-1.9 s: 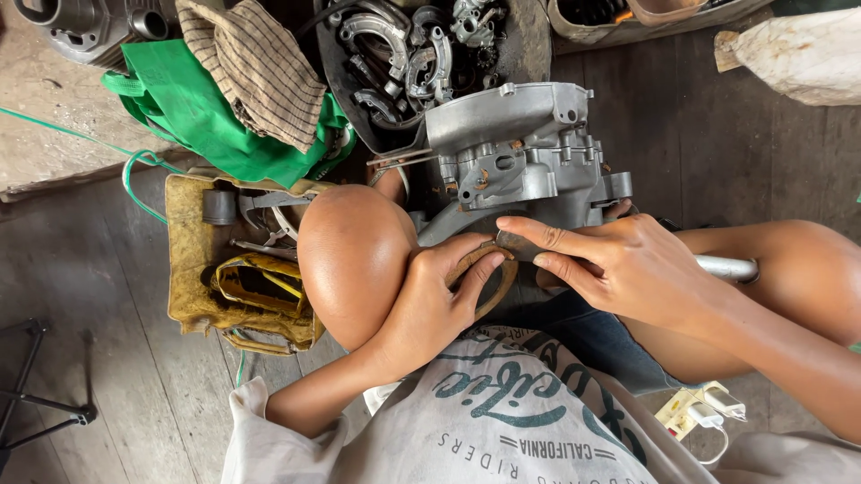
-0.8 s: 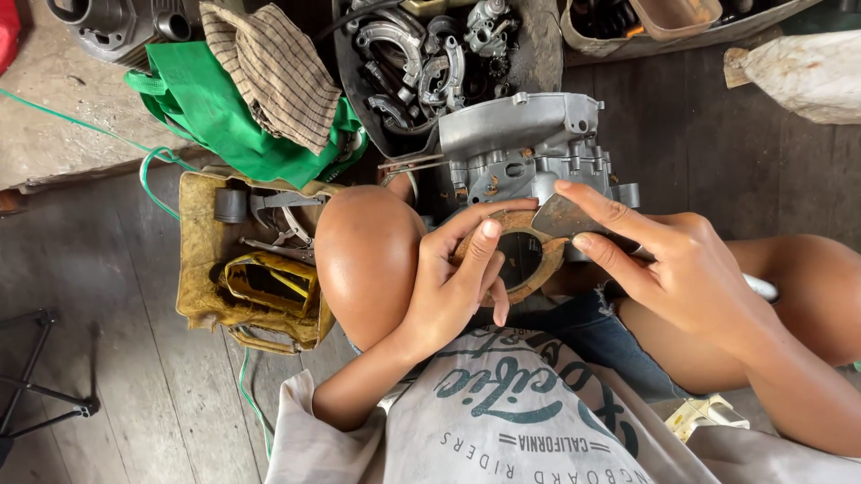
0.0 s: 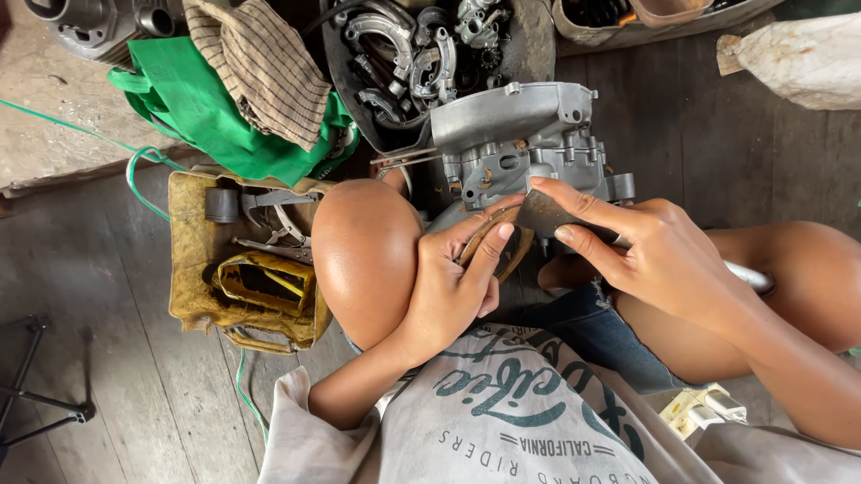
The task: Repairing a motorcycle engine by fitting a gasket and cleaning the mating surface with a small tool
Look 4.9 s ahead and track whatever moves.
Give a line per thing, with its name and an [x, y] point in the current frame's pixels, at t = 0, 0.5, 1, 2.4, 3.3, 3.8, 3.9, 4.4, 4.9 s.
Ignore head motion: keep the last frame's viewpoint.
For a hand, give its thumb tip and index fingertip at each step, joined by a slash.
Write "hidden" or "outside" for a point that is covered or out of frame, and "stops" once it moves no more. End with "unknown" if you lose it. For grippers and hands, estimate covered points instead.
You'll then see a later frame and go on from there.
brown ring-shaped gasket plate: [496, 242] [512, 253] [500, 244] [506, 250] [500, 248] [498, 262] [499, 264] [508, 259] [510, 256]
metal scraper with silver handle: [612, 235] [602, 233] [614, 235] [607, 232] [609, 241] [600, 251] [601, 253] [616, 250] [625, 243]
left hand: [503, 226]/[525, 202] [502, 224]/[524, 232] [496, 229]/[524, 205] [496, 215]/[502, 233] [512, 233]/[514, 232] [508, 241]/[510, 239] [509, 240]/[507, 243] [516, 233]/[513, 236] [504, 224]/[513, 230]
right hand: [570, 235]/[540, 183] [559, 241]/[526, 186] [572, 237]/[541, 182] [570, 232]/[546, 173] [564, 240]/[542, 191] [551, 245]/[523, 203] [552, 244]/[526, 204] [569, 241]/[550, 210] [587, 240]/[566, 184]

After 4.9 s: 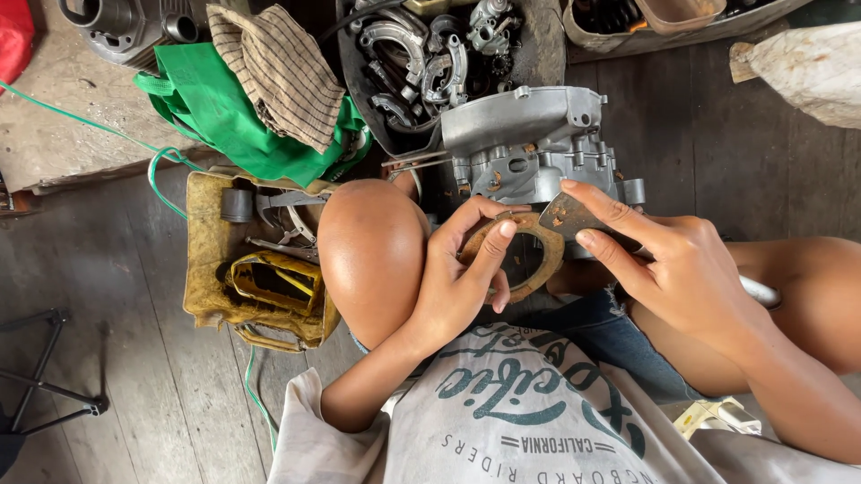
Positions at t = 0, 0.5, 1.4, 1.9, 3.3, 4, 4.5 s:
brown ring-shaped gasket plate: [515, 255] [512, 247] [519, 247] [522, 246] [508, 265] [505, 281] [502, 299]
metal scraper with silver handle: [630, 246] [620, 248] [614, 239] [613, 237] [603, 248] [595, 254] [595, 265]
left hand: [509, 224]/[518, 231] [506, 221]/[505, 231] [512, 220]/[528, 211] [512, 220]/[526, 218] [509, 232]/[520, 221] [513, 245]/[511, 260] [518, 263]/[495, 287]
right hand: [592, 242]/[572, 187] [578, 240]/[556, 188] [573, 220]/[559, 181] [570, 216]/[553, 184] [556, 242]/[539, 189] [549, 255]/[524, 208] [551, 271]/[521, 225]

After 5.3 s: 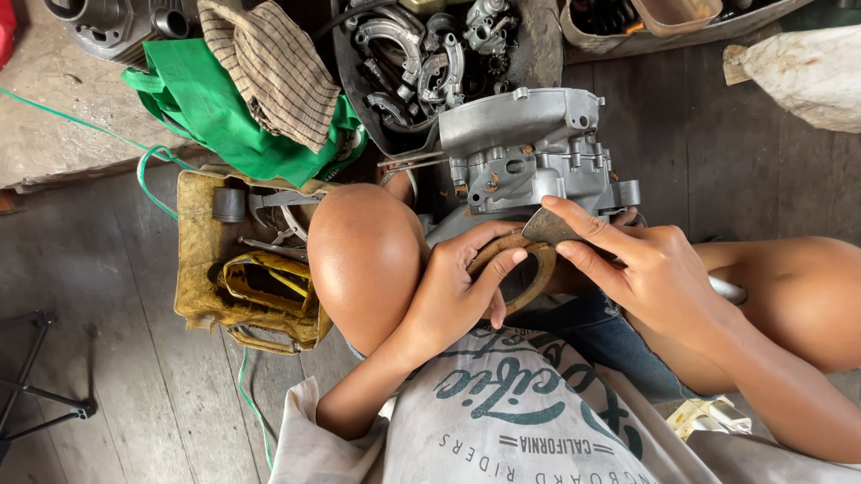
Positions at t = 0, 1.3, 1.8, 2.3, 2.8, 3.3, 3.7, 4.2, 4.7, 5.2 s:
metal scraper with silver handle: [613, 255] [599, 262] [601, 261] [619, 260] [606, 264] [598, 258] [608, 249] [607, 251] [594, 259] [597, 251]
left hand: [522, 252]/[530, 239] [515, 258]/[528, 252] [542, 264]/[536, 264] [517, 254]/[536, 222] [512, 249]/[527, 227] [516, 250]/[528, 237] [515, 243]/[529, 211] [509, 241]/[526, 206] [512, 247]/[526, 243] [524, 262]/[534, 246]
right hand: [572, 252]/[555, 200] [551, 263]/[525, 219] [562, 265]/[537, 215] [577, 256]/[557, 204] [560, 253]/[537, 210] [550, 254]/[526, 209] [565, 231]/[552, 189] [558, 234]/[543, 187] [544, 247]/[525, 203] [553, 244]/[532, 196]

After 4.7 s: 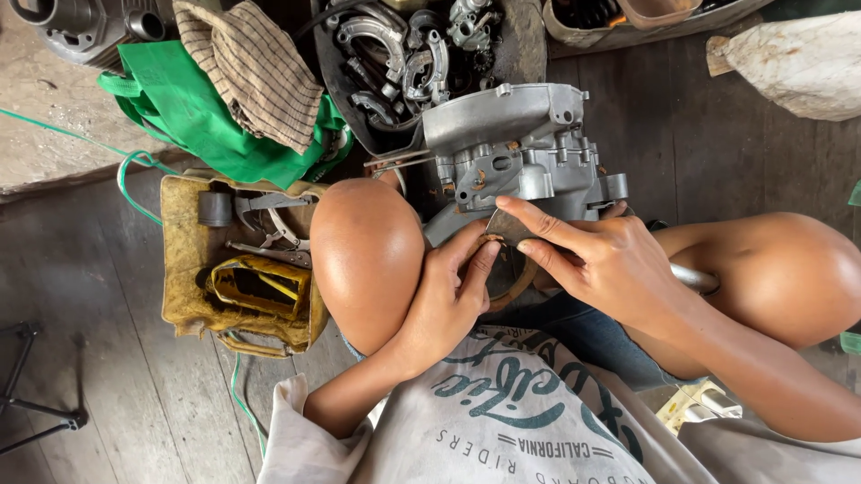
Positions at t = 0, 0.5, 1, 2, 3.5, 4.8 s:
brown ring-shaped gasket plate: [502, 270] [510, 279] [506, 279] [501, 288] [494, 291] [504, 285]
left hand: [496, 244]/[510, 240] [509, 259]/[519, 242] [495, 254]/[523, 223] [493, 253]/[509, 253] [489, 274]/[504, 262] [493, 257]/[511, 255]
right hand: [529, 243]/[509, 200] [537, 241]/[514, 193] [546, 246]/[528, 196] [519, 253]/[494, 205] [524, 268]/[491, 230] [525, 255]/[498, 215]

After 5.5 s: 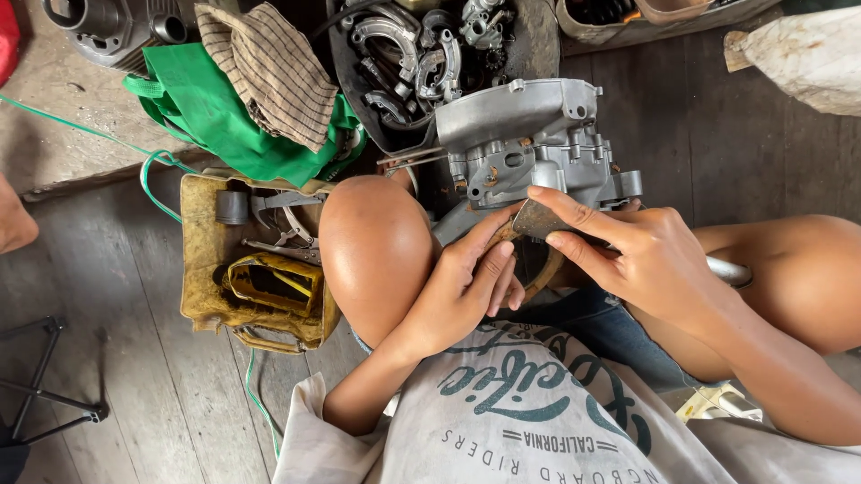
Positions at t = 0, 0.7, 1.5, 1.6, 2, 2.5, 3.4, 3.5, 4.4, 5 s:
brown ring-shaped gasket plate: [525, 262] [523, 245] [532, 224] [535, 220] [534, 212] [534, 211] [582, 305] [587, 319] [623, 267] [596, 268]
metal scraper with silver handle: [603, 243] [603, 242] [619, 226] [622, 222] [618, 216] [620, 208] [718, 297] [727, 313] [729, 309] [690, 291]
left hand: [510, 246]/[535, 205] [512, 237]/[530, 190] [508, 218]/[525, 170] [507, 214]/[525, 167] [506, 211]/[527, 163] [502, 205]/[526, 160] [525, 312]/[565, 253] [537, 325]/[575, 267] [533, 207]/[559, 176] [564, 221]/[568, 258]
right hand: [559, 237]/[539, 191] [556, 233]/[537, 187] [577, 205]/[573, 153] [580, 202]/[579, 149] [578, 197]/[581, 146] [581, 184]/[594, 131] [661, 309]/[816, 262] [666, 320]/[845, 275] [673, 294]/[826, 282] [642, 290]/[752, 256]

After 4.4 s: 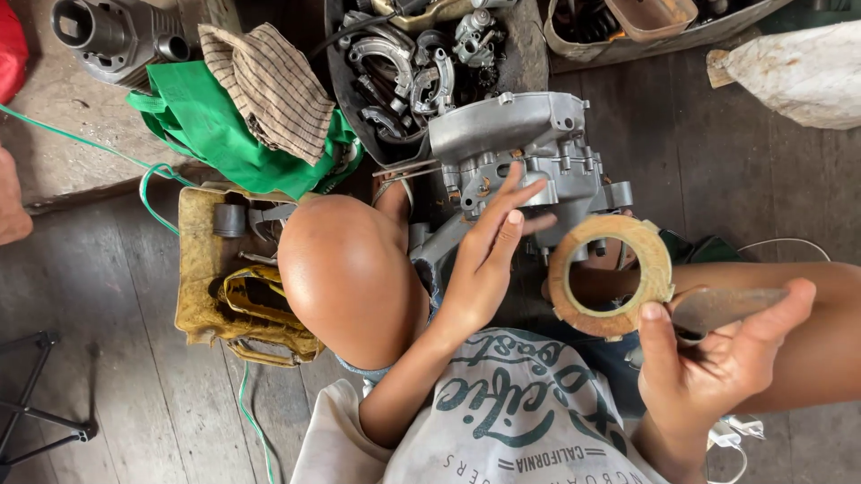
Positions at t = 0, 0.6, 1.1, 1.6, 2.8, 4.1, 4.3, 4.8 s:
brown ring-shaped gasket plate: [609, 276] [583, 277] [550, 254] [544, 248] [542, 175] [501, 201] [500, 203] [507, 209]
metal scraper with silver handle: [713, 316] [675, 298] [640, 280] [683, 270] [660, 237] [634, 259] [636, 259] [641, 253]
left hand: [518, 215]/[544, 186] [551, 231]/[556, 267] [530, 245]/[536, 220] [537, 218]/[572, 189] [535, 144]/[567, 136] [507, 158]/[516, 175] [501, 156]/[514, 172] [511, 163]/[521, 184]
right hand: [659, 301]/[804, 288] [629, 299]/[733, 263] [597, 285]/[691, 241] [674, 284]/[662, 289] [611, 188]/[610, 181] [573, 224]/[538, 175] [575, 218]/[538, 189] [582, 203]/[545, 179]

